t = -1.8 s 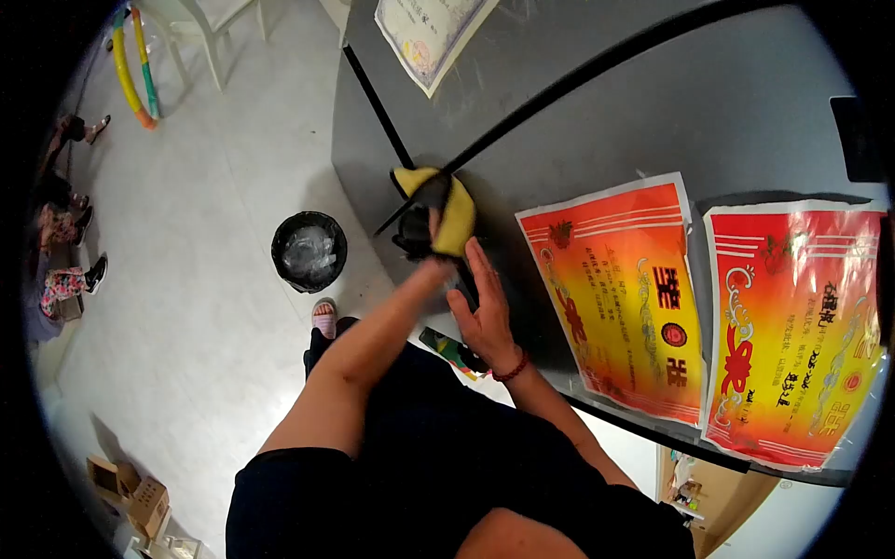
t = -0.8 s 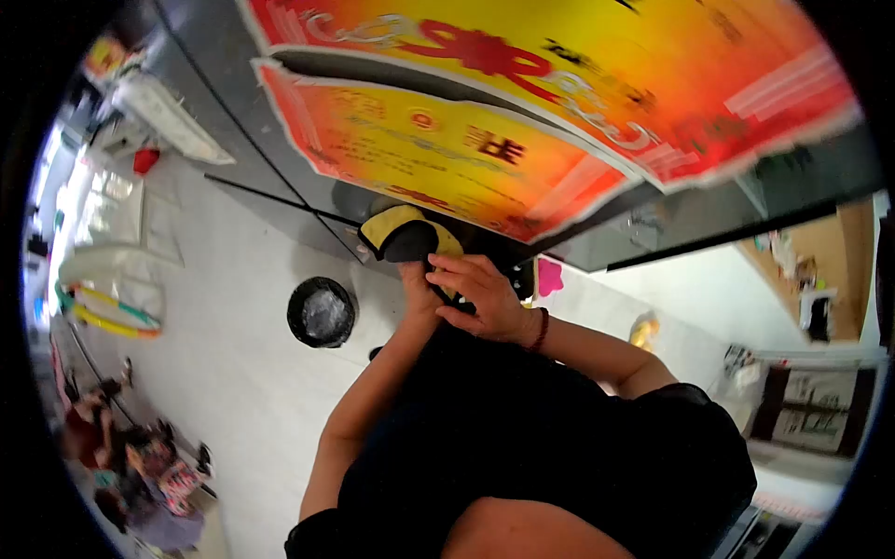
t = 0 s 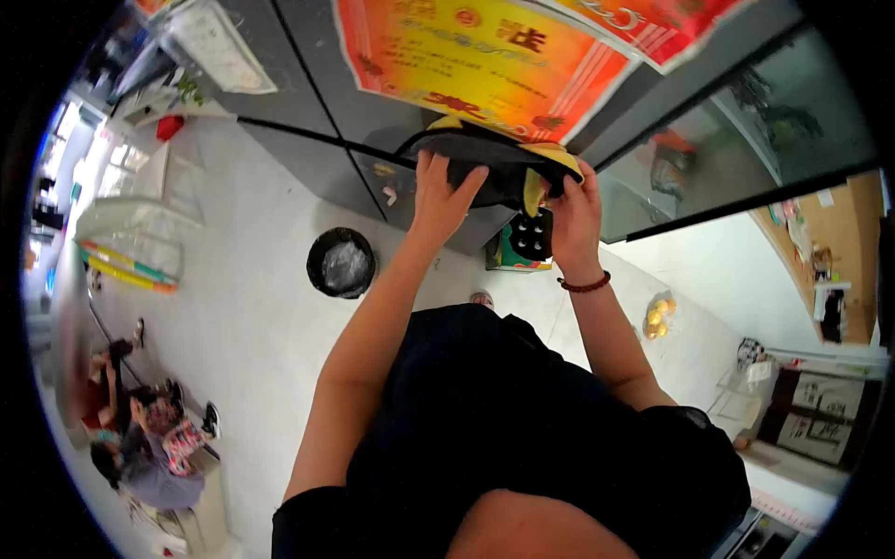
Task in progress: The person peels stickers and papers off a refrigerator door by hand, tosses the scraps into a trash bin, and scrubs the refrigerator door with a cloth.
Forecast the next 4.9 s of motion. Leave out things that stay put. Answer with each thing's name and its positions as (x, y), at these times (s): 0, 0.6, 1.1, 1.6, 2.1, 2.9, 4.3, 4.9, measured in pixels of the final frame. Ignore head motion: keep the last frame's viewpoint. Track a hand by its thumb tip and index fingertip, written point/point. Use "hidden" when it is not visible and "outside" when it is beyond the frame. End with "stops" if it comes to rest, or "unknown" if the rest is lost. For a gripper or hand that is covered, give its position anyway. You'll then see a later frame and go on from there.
yellow and dark gray cloth: (492, 165) (499, 203) (528, 182) (488, 241) (417, 249) (415, 219) (407, 217) (411, 210)
left hand: (480, 171)/(466, 149) (485, 197)/(481, 193) (519, 177)/(511, 172) (481, 232)/(488, 224) (389, 237)/(400, 237) (394, 194)/(385, 191) (340, 244)/(334, 233) (391, 167)/(383, 168)
right hand: (567, 179)/(569, 159) (527, 201)/(519, 189) (556, 187)/(544, 177) (490, 258)/(480, 224) (419, 223)/(419, 222) (429, 208)/(424, 203) (417, 205)/(418, 214) (429, 198)/(420, 198)

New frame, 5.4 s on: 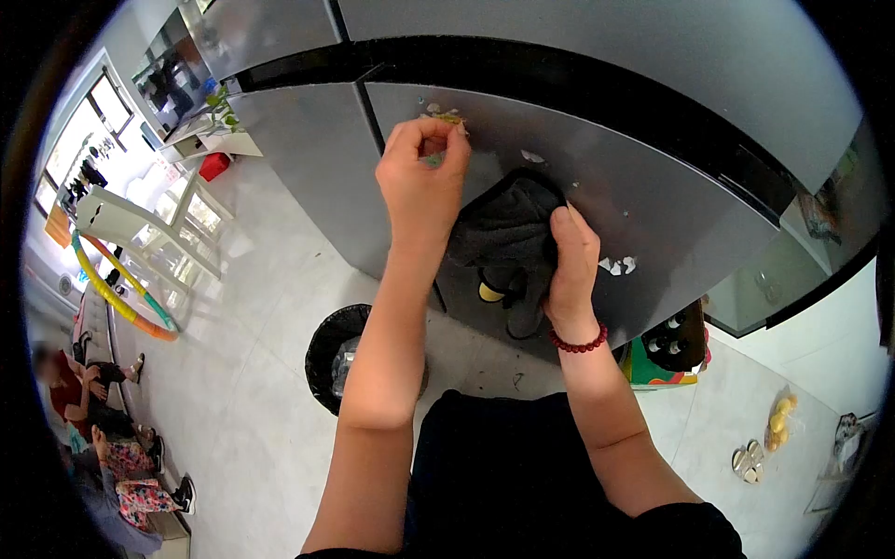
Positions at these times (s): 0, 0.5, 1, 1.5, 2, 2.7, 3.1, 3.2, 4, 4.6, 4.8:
yellow and dark gray cloth: (509, 245) (513, 251) (572, 258) (567, 253) (506, 300) (510, 263) (518, 311) (523, 324) (527, 351) (528, 338) (522, 341)
orange oval sticker with white back: (535, 223) (535, 223) (535, 223) (535, 223) (535, 223) (535, 223) (535, 223) (535, 223) (526, 240) stops
left hand: (458, 133)/(447, 132) (460, 126)/(448, 128) (462, 126)/(448, 129) (454, 132)/(439, 125) (504, 295)/(497, 256) (509, 271)/(498, 247) (494, 277)/(487, 270) (528, 248)/(508, 244) (536, 233)/(528, 237) stops
right hand: (557, 208)/(532, 213) (563, 213)/(537, 215) (654, 227)/(612, 205) (640, 220)/(599, 199) (519, 291)/(518, 266) (535, 286)/(524, 250) (537, 306)/(528, 293) (533, 306)/(524, 292) (534, 304)/(525, 288) (533, 305)/(525, 294) (535, 305)/(527, 295)

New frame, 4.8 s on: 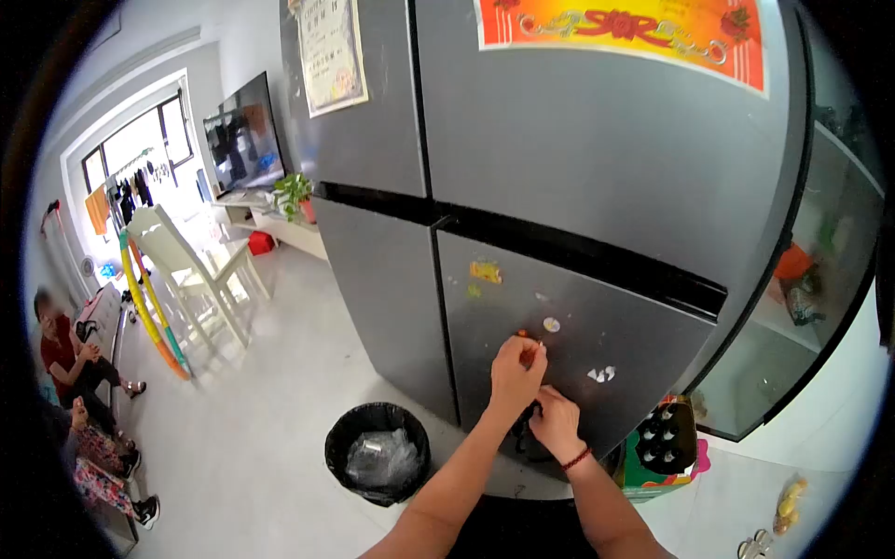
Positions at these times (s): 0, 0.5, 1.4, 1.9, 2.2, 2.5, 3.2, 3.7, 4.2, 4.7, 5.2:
yellow and dark gray cloth: (527, 433) (527, 427) (529, 419) (459, 433) (465, 431) (473, 427) (533, 410) (535, 410) (531, 415) (535, 417) (536, 404)
left hand: (540, 347)/(533, 352) (533, 350)/(530, 352) (520, 355)/(519, 355) (395, 433)/(388, 438) (383, 440)/(382, 434) (397, 414)/(402, 404) (552, 323)/(544, 324) (553, 324)/(547, 322) (554, 328)/(542, 323) (559, 333)/(545, 321) (554, 325)/(547, 317)
right hand: (539, 407)/(533, 399) (542, 406)/(534, 394) (545, 406)/(536, 395) (476, 411)/(472, 403) (471, 412)/(470, 405) (488, 411)/(480, 403) (545, 394)/(546, 380) stops

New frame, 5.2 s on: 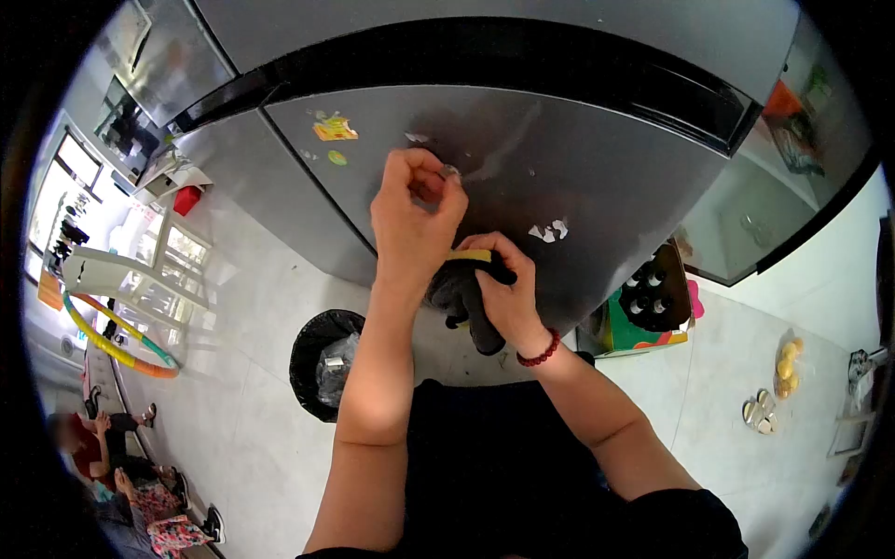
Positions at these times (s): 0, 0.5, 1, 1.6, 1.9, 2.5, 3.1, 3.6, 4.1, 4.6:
yellow and dark gray cloth: (466, 291) (465, 290) (478, 291) (469, 292) (471, 293) (477, 293) (488, 295) (485, 297) (469, 288) (463, 287)

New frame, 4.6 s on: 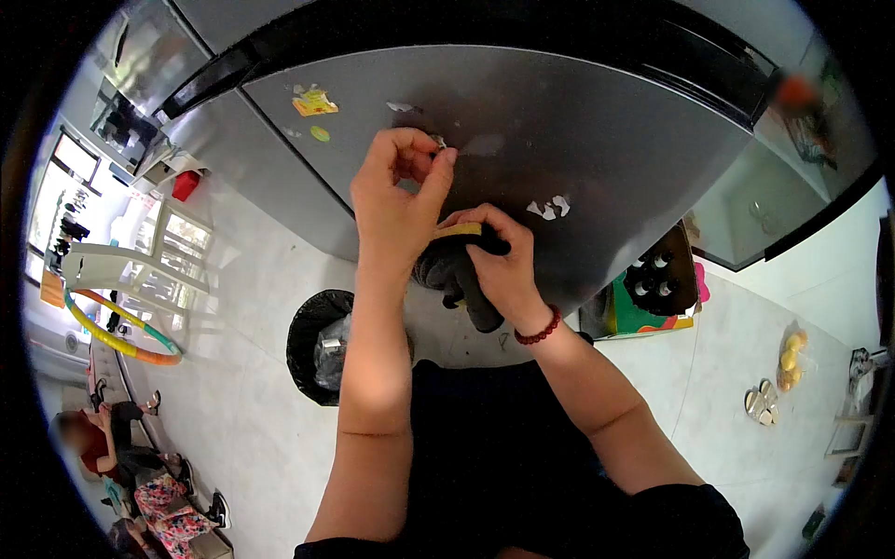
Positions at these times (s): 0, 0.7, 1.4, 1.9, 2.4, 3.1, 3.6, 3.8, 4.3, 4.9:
yellow and dark gray cloth: (456, 268) (474, 274) (473, 277) (472, 274) (465, 267) (469, 271) (482, 277) (479, 276) (469, 275) (463, 278)
left hand: (443, 155)/(431, 147) (443, 149)/(431, 152) (444, 153)/(433, 151) (448, 153)/(436, 153) (430, 152)/(427, 155) (438, 146)/(429, 150) (440, 148)/(430, 149) (439, 144)/(431, 142) (398, 171)/(391, 173) (384, 203)/(370, 191)
right hand: (469, 247)/(456, 230) (458, 242)/(456, 225) (459, 241)/(454, 223) (460, 242)/(452, 223) (460, 242)/(451, 224) (473, 240)/(458, 224) (490, 240)/(474, 227) (485, 243)/(469, 228) (491, 246)/(473, 231) (489, 237)/(476, 232)

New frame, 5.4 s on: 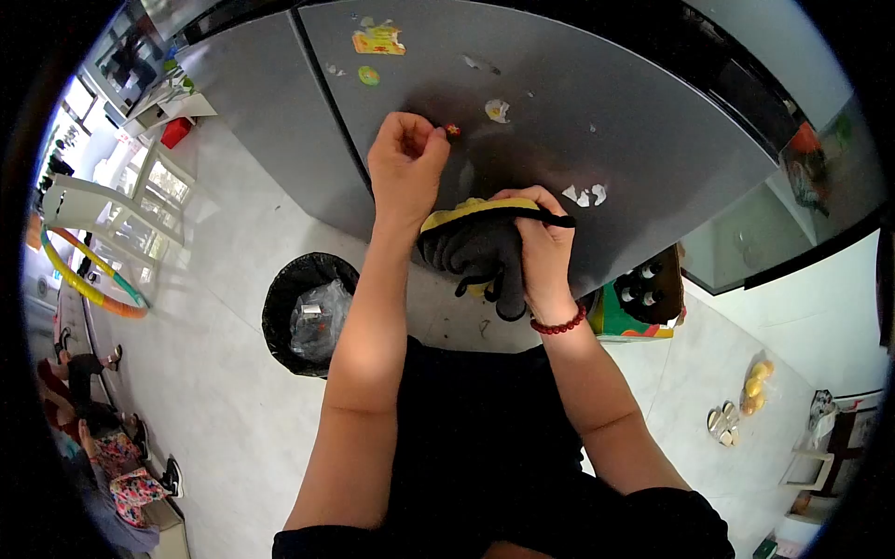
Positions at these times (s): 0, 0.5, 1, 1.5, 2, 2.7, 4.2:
yellow and dark gray cloth: (484, 249) (483, 248) (482, 245) (478, 247) (501, 89) (637, 177) (518, 232)
left hand: (446, 130)/(432, 131) (440, 129)/(425, 135) (451, 130)/(425, 136) (437, 134)/(419, 135) (483, 143)/(453, 31) (623, 213)/(639, 185) (497, 248)/(490, 212)
right hand: (512, 222)/(503, 202) (512, 221)/(503, 200) (509, 212)/(501, 198) (507, 212)/(498, 200) (528, 145)/(536, 59) (636, 221)/(654, 196) (578, 201)/(583, 194)

